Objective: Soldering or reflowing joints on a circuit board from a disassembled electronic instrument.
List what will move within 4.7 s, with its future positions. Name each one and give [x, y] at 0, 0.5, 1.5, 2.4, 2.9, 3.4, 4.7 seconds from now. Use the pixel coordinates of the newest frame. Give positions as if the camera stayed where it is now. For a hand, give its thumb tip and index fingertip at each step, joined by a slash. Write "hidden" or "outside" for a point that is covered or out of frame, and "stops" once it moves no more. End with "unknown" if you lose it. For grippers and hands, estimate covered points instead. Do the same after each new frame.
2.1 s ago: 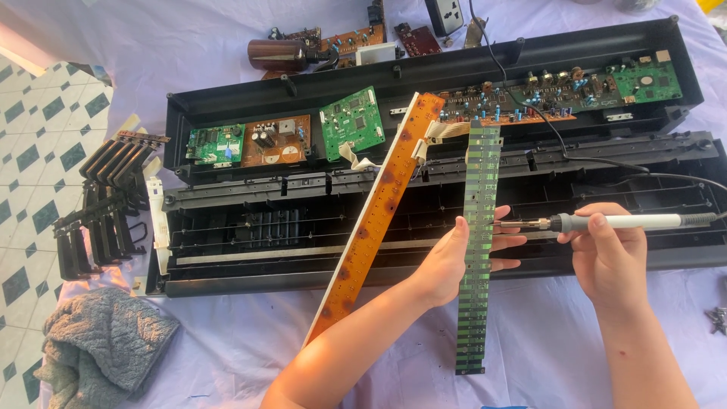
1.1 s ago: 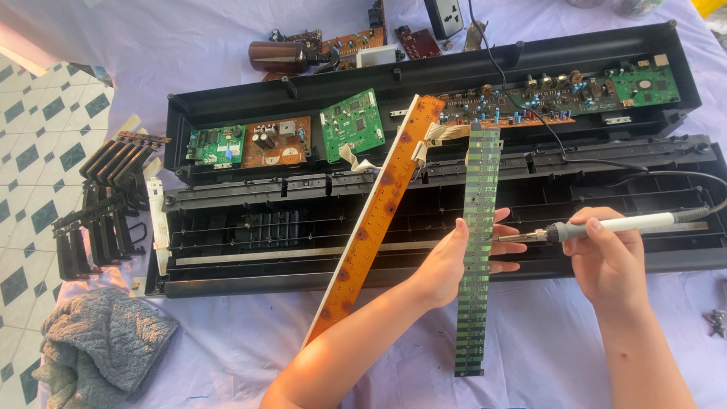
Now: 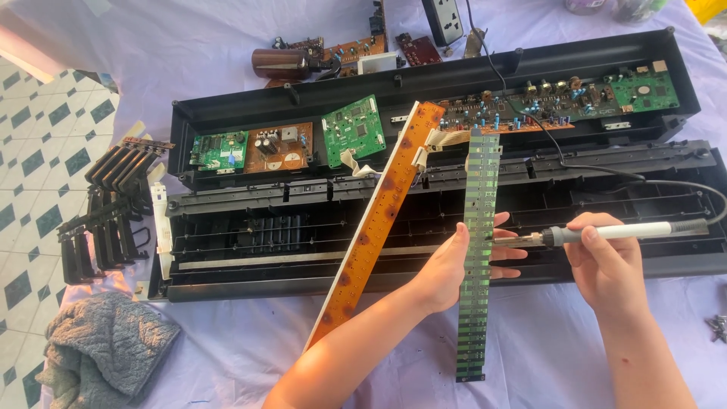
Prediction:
white and gray soldering iron: [595, 233] [597, 232] [590, 247] [574, 255] [576, 258] [564, 261] [567, 257]
right hand: [586, 229]/[573, 227] [590, 228]/[576, 229] [567, 247]/[558, 254] [549, 261]/[543, 267] [556, 264]/[548, 271] [537, 270]/[531, 277] [542, 263]/[534, 268]

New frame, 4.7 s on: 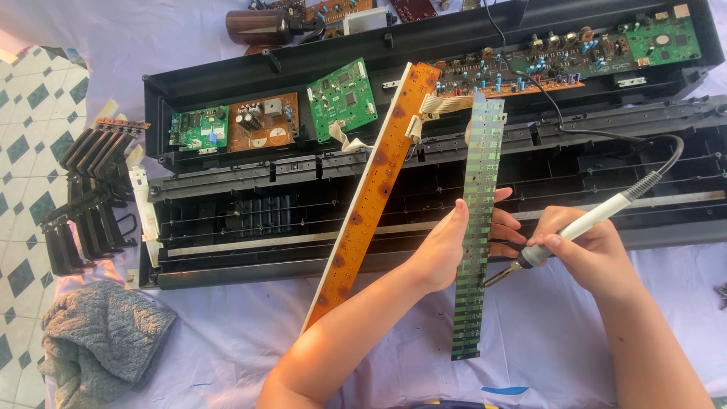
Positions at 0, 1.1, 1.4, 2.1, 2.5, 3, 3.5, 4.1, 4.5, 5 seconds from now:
white and gray soldering iron: [573, 231] [565, 241] [567, 237] [570, 237] [565, 240] [561, 250] [560, 251] stops
right hand: [546, 237]/[537, 243] [535, 254]/[528, 258] [537, 250]/[531, 255] [541, 248]/[534, 253] [536, 255]/[526, 258] [530, 271]/[522, 269] [530, 276]/[521, 272] [532, 277]/[523, 270] [526, 282]/[517, 275] [526, 282]/[519, 273]

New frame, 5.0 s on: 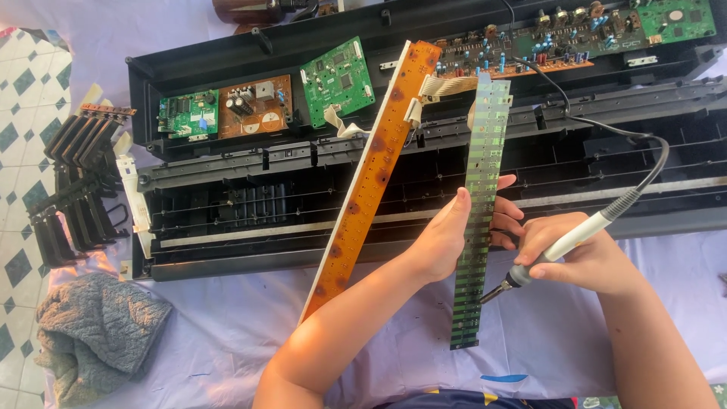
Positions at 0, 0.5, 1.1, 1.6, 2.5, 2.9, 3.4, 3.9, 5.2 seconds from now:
white and gray soldering iron: [562, 244] [565, 243] [564, 243] [563, 244] [562, 252] [557, 254] [557, 253] [560, 252] [557, 259]
right hand: [528, 273]/[522, 264] [535, 271]/[528, 263] [534, 270]/[526, 265] [529, 272]/[523, 265] [530, 282]/[526, 271] [524, 285]/[522, 276] [526, 282]/[522, 272] [528, 283]/[522, 269] [524, 294]/[519, 279]

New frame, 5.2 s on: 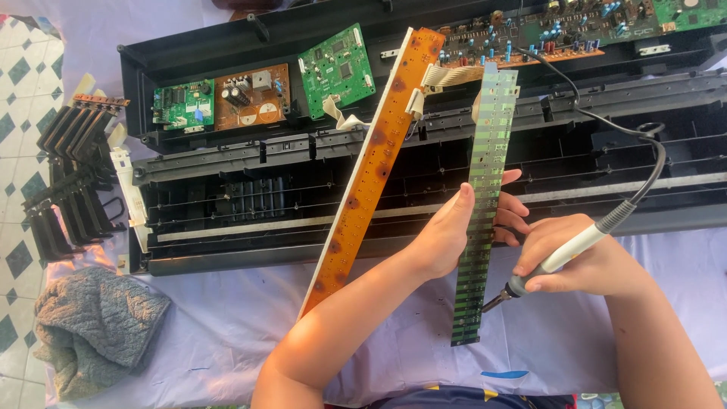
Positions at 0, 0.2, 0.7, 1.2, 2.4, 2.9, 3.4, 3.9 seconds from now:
white and gray soldering iron: [561, 256] [557, 260] [557, 259] [560, 257] [552, 264] [567, 255] [627, 202] [628, 163]
left hand: [468, 185]/[518, 172] [467, 184]/[518, 173] [468, 184]/[519, 172] [467, 183]/[517, 172] [468, 183]/[518, 172] [462, 184]/[515, 168] [466, 185]/[514, 165] [484, 188]/[518, 173]
right hand: [527, 292]/[522, 276] [521, 297]/[519, 281] [520, 295]/[520, 280] [526, 293]/[522, 278] [519, 305]/[516, 289] [532, 291]/[526, 275] [638, 216]/[626, 191] [629, 176]/[635, 150]

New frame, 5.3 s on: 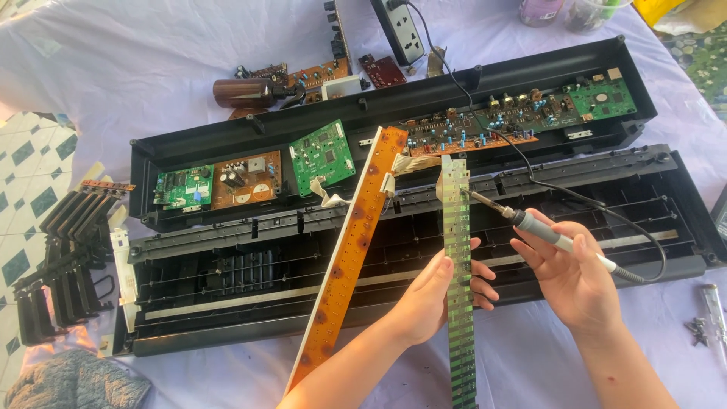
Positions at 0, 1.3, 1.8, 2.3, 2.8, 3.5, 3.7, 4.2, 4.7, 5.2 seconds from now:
right hand: [576, 237]/[555, 232] [576, 237]/[555, 229] [577, 235]/[560, 228] [578, 235]/[560, 229] [582, 233]/[564, 230] [590, 233]/[573, 221] [606, 228]/[577, 224] [609, 230]/[568, 232] [604, 234]/[564, 234] [607, 235]/[569, 238]

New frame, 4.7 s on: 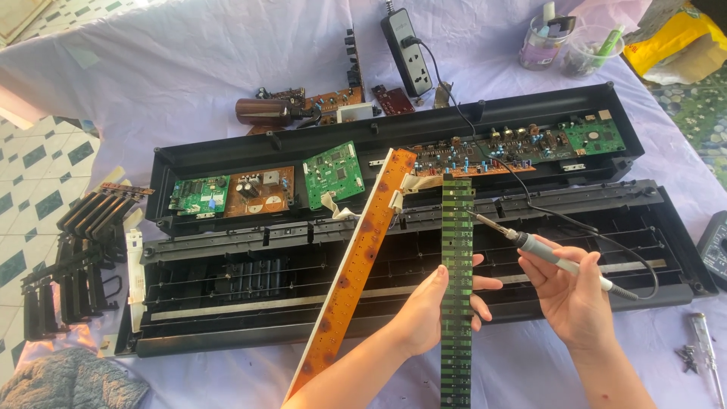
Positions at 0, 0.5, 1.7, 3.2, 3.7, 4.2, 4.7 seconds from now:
white and gray soldering iron: [554, 257] [556, 259] [558, 257] [558, 267] [564, 263] stops
right hand: [596, 256]/[559, 255] [599, 257]/[564, 259] [598, 257]/[562, 259] [560, 263]/[559, 253] [558, 265]/[562, 256] [566, 255]/[564, 250] [561, 261]/[559, 250]

